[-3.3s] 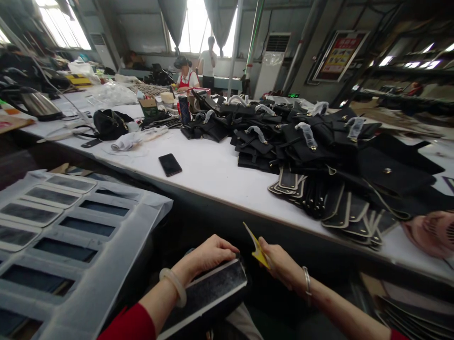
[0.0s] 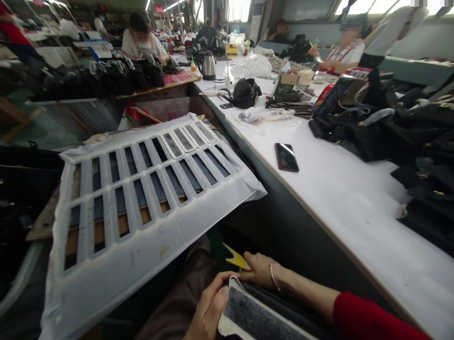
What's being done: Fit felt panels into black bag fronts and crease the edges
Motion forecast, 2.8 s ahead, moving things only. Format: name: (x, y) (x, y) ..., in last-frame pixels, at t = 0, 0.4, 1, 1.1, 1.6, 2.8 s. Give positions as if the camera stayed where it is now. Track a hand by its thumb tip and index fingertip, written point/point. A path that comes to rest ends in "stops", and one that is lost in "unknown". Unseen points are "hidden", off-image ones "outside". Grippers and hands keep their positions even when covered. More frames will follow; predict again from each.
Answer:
yellow creasing tool: (238, 259) (257, 281) (241, 265) (241, 265) (242, 267) (252, 298)
black bag with grey felt insert: (266, 314) (262, 317) (255, 309) (255, 308) (257, 312) outside
left hand: (228, 283)/(239, 279) (227, 283)/(236, 269) (223, 282)/(219, 253) (226, 284)/(227, 260) (227, 286)/(230, 264) (219, 275)/(235, 277)
right hand: (236, 273)/(247, 268) (250, 264)/(264, 271) (214, 264)/(232, 255) (213, 266)/(231, 255) (214, 263)/(232, 258) (227, 268)/(243, 280)

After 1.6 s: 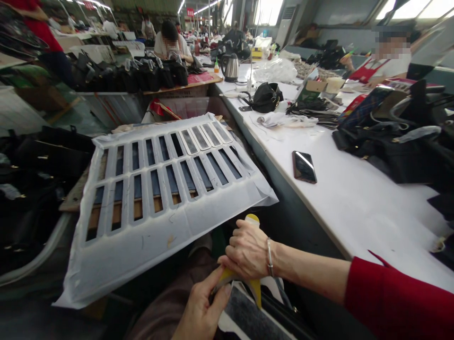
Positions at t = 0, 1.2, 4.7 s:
yellow creasing tool: (247, 270) (254, 303) (222, 336)
black bag with grey felt insert: (259, 317) outside outside
left hand: (231, 285)/(235, 264) (224, 273)/(240, 277) (236, 248)/(248, 256)
right hand: (219, 260)/(237, 259) (232, 267)/(246, 283) (219, 316)/(196, 313)

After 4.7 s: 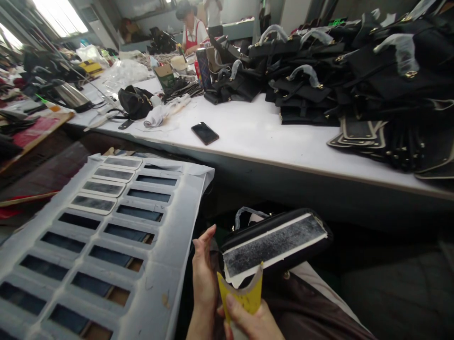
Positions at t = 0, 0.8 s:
yellow creasing tool: (243, 300) (249, 293)
left hand: (203, 237)/(220, 229) (219, 230)/(243, 236)

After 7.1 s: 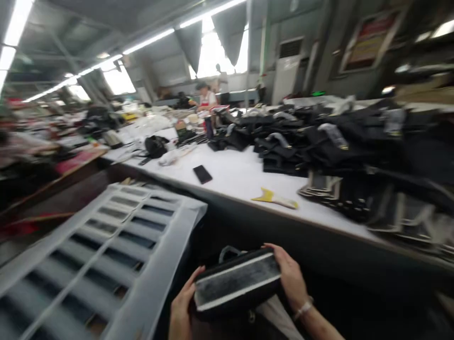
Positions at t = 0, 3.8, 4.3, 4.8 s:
black bag with grey felt insert: (237, 283) hidden hidden (232, 262)
black panel with white tabs: hidden (250, 300) (244, 290) (238, 281)
right hand: (271, 248)/(261, 248) (287, 269)/(292, 283) unknown

